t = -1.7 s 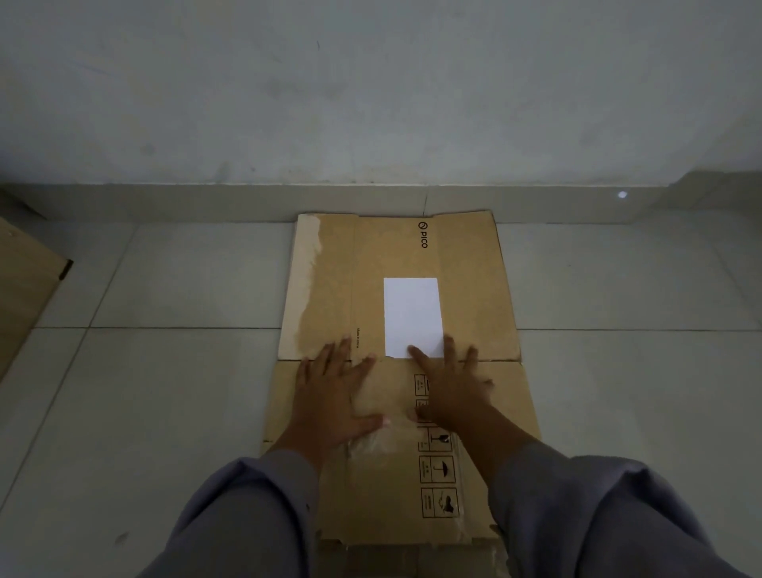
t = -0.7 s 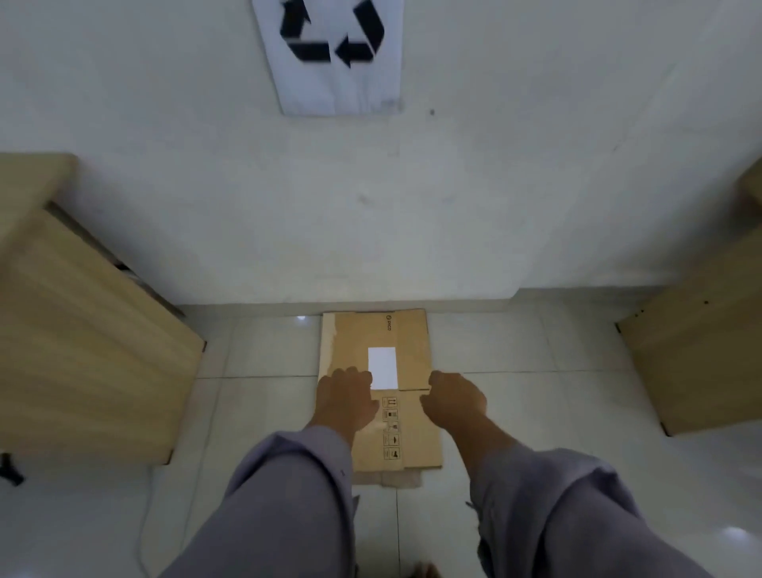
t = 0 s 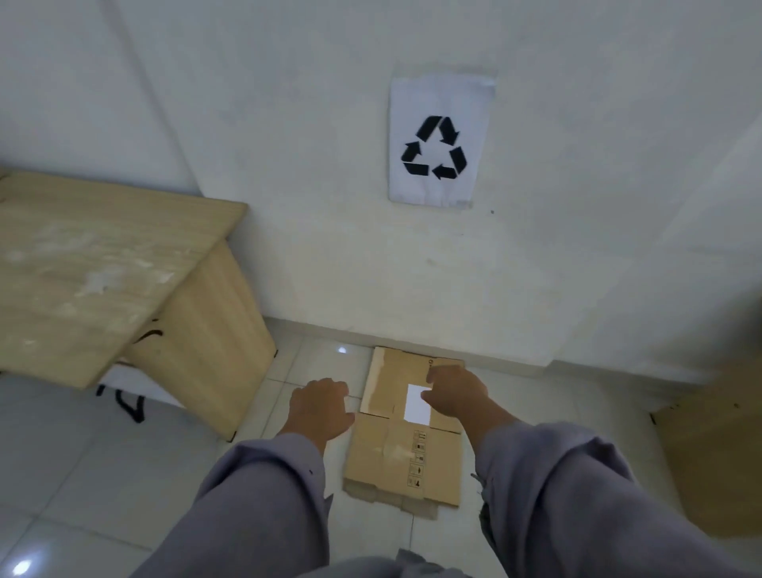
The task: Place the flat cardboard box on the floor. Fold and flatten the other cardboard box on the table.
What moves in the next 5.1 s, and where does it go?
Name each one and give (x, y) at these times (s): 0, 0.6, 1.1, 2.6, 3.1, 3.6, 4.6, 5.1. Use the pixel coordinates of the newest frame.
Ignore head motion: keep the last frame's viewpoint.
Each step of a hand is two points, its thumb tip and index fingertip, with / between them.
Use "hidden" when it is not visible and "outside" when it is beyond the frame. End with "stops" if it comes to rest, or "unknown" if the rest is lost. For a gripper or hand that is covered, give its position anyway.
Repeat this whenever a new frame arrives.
left hand: (356, 409)/(346, 387) (90, 424)/(84, 405) outside outside outside outside outside outside
right hand: (429, 389)/(429, 379) (181, 388)/(194, 374) (32, 391)/(40, 391) outside outside outside outside outside

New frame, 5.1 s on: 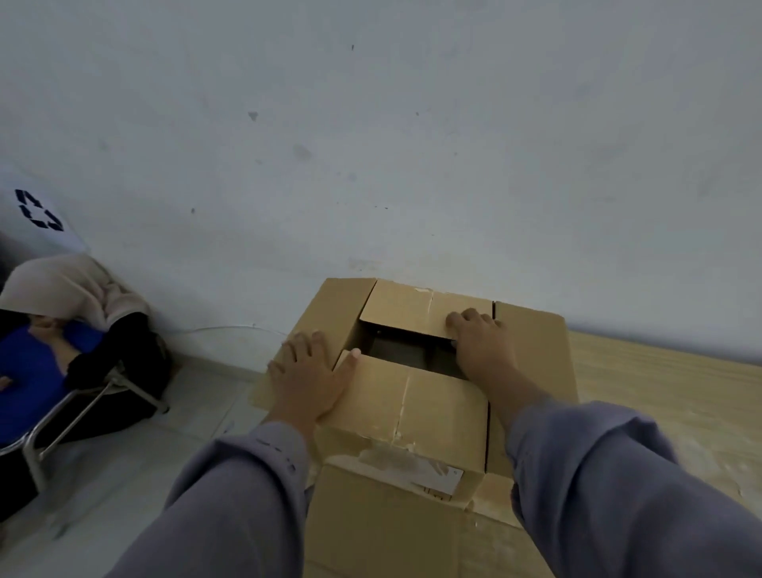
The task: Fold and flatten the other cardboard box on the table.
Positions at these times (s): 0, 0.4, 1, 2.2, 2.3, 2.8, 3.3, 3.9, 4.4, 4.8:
brown cardboard box with torn patches and white labels: (411, 387) (433, 394) (453, 378) (515, 335) (539, 322) (495, 388) (482, 424) (481, 429) stops
left hand: (353, 350)/(318, 336) (413, 379)/(394, 326) (403, 352)/(362, 309) (419, 268)/(390, 294) (415, 279)/(399, 307) (381, 387)/(371, 416) (448, 457)/(427, 420) (479, 464)/(476, 426) (477, 416)/(478, 384) (485, 367)/(482, 344)
right hand: (461, 341)/(451, 315) (512, 258)/(491, 256) (619, 281)/(585, 271) (559, 426)/(553, 438) (575, 422)/(533, 422) (627, 462)/(618, 503) (530, 470)/(569, 447) (496, 464)/(507, 441) (497, 418)/(509, 391) (499, 359)/(509, 342)

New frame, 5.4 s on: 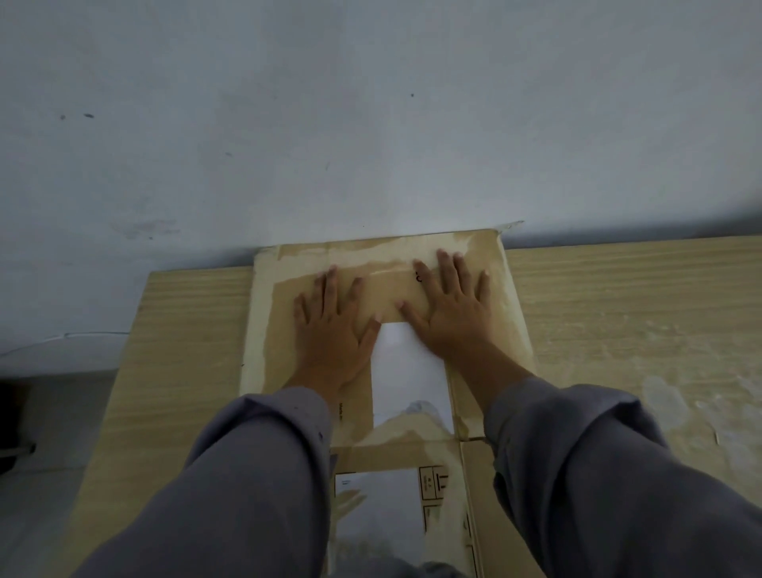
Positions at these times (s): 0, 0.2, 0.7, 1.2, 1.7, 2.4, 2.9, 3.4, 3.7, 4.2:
brown cardboard box with torn patches and white labels: (395, 423) (394, 429) (388, 488) outside outside outside hidden hidden hidden outside
left hand: (374, 316)/(355, 276) (343, 361)/(313, 323) (295, 476)/(221, 466) (196, 538)/(184, 534) outside outside outside outside outside outside
right hand: (403, 300)/(421, 259) (444, 334)/(470, 295) (487, 456)/(549, 435) (586, 574)/(627, 563) outside unknown

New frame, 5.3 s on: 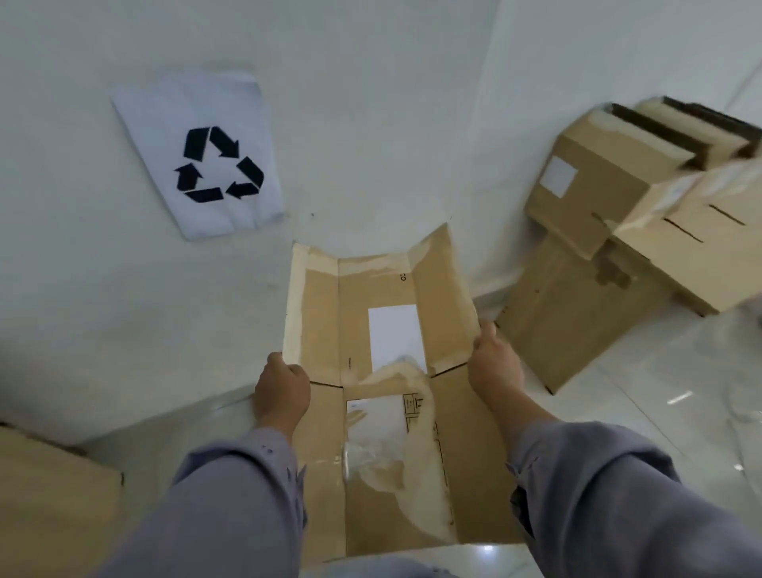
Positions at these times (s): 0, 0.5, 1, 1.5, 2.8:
brown cardboard box with torn patches and white labels: (388, 387) (375, 412) (349, 453) (339, 462) (328, 451)
left hand: (287, 366)/(282, 362) (302, 419)/(296, 417) (294, 470)/(289, 470) (291, 488)/(277, 489) (328, 479)/(309, 448)
right hand: (487, 346)/(480, 331) (430, 374)/(428, 356) (393, 424)/(390, 413) (381, 448)/(386, 423) (342, 477)/(335, 442)

